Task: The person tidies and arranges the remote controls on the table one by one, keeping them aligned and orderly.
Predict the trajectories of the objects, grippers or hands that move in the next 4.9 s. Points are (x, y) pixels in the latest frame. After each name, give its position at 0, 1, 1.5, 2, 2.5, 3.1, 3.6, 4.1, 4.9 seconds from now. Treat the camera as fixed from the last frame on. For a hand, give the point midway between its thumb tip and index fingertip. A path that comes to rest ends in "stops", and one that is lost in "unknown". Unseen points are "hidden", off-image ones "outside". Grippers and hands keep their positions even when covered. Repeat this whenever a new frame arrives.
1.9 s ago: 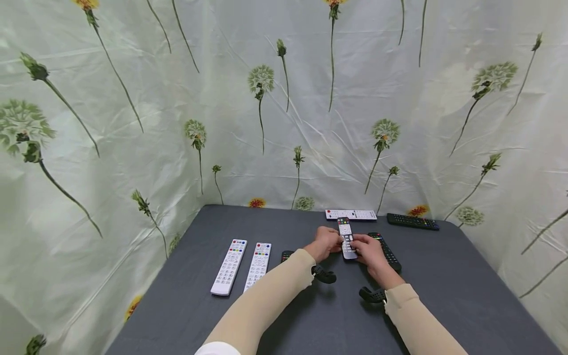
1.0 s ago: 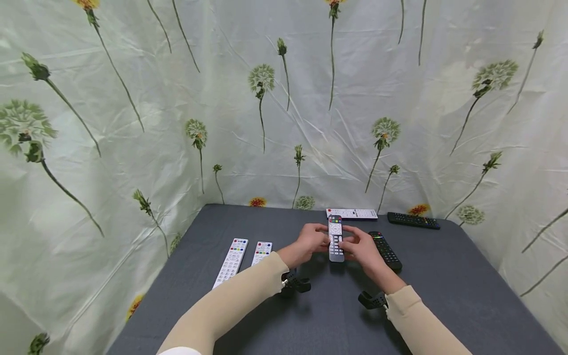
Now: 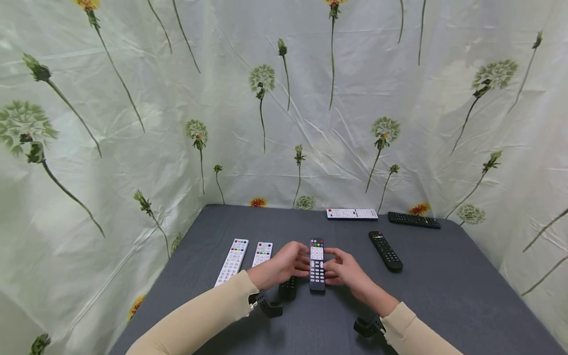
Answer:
black remote with white buttons: (317, 264) (312, 271) stops
white remote with red power button: (352, 213) (352, 213) (352, 213) (352, 213) (352, 213) (352, 213) (346, 214) (334, 216) (330, 225)
left hand: (307, 254) (306, 259) (306, 261) (307, 257) (311, 219) (317, 217) (313, 209) (311, 206) (326, 226)
right hand: (322, 259) (320, 268) (320, 271) (324, 265) (350, 224) (376, 218) (370, 218) (360, 218) (336, 232)

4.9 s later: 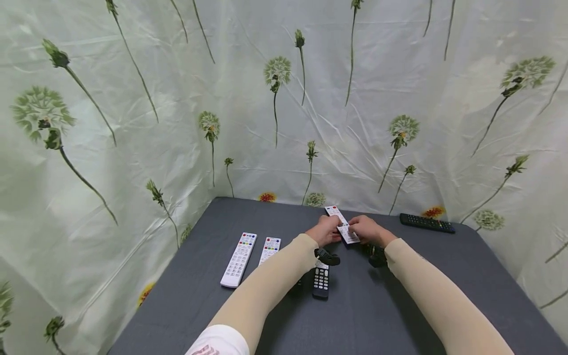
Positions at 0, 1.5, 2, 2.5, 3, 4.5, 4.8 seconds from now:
white remote with red power button: (342, 225) (356, 231) (357, 244) (353, 264) (350, 275) (351, 280) (352, 281)
left hand: (337, 225) (347, 231) (345, 236) (343, 248) (343, 259) stops
right hand: (347, 231) (357, 230) (359, 241) (357, 258) (355, 270) (356, 275) (356, 276)

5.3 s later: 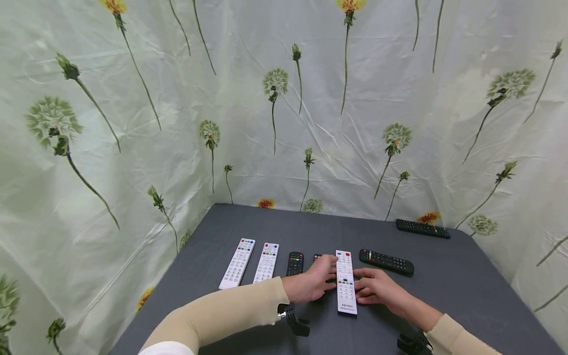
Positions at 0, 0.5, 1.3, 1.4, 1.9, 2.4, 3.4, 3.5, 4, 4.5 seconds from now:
white remote with red power button: (345, 282) (347, 266) stops
left hand: (337, 263) (348, 257) (376, 262) stops
right hand: (353, 281) (363, 266) (387, 247) (391, 246) (395, 251) (393, 259) (394, 267) stops

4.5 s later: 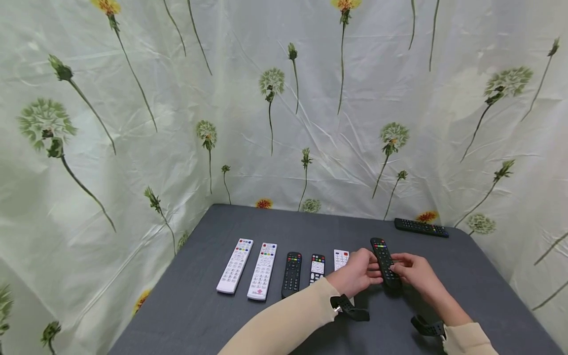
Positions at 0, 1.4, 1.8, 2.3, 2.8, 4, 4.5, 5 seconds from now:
rounded black remote: (385, 262) (371, 287) (371, 288) (371, 290) (367, 273) stops
left hand: (378, 262) (363, 276) (364, 277) (365, 277) (366, 270) unknown
right hand: (392, 264) (378, 283) (377, 284) (377, 284) (389, 267) (402, 235) (401, 233) (400, 239)

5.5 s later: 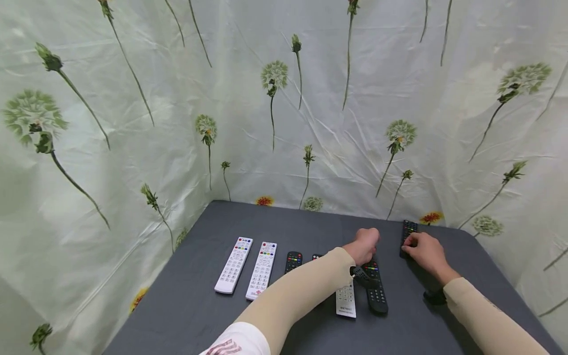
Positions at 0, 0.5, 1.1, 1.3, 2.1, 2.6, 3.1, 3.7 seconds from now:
long rectangular black remote: (409, 239) (397, 243) (393, 246) (394, 244) (395, 245) (401, 258) (403, 278) (401, 288)
left hand: (373, 240) (382, 241) (388, 240) (388, 239) (390, 245) (395, 257) (395, 271) (394, 279)
right hand: (404, 250) (403, 250) (399, 253) (399, 252) (401, 257) (406, 269) (409, 287) (408, 296)

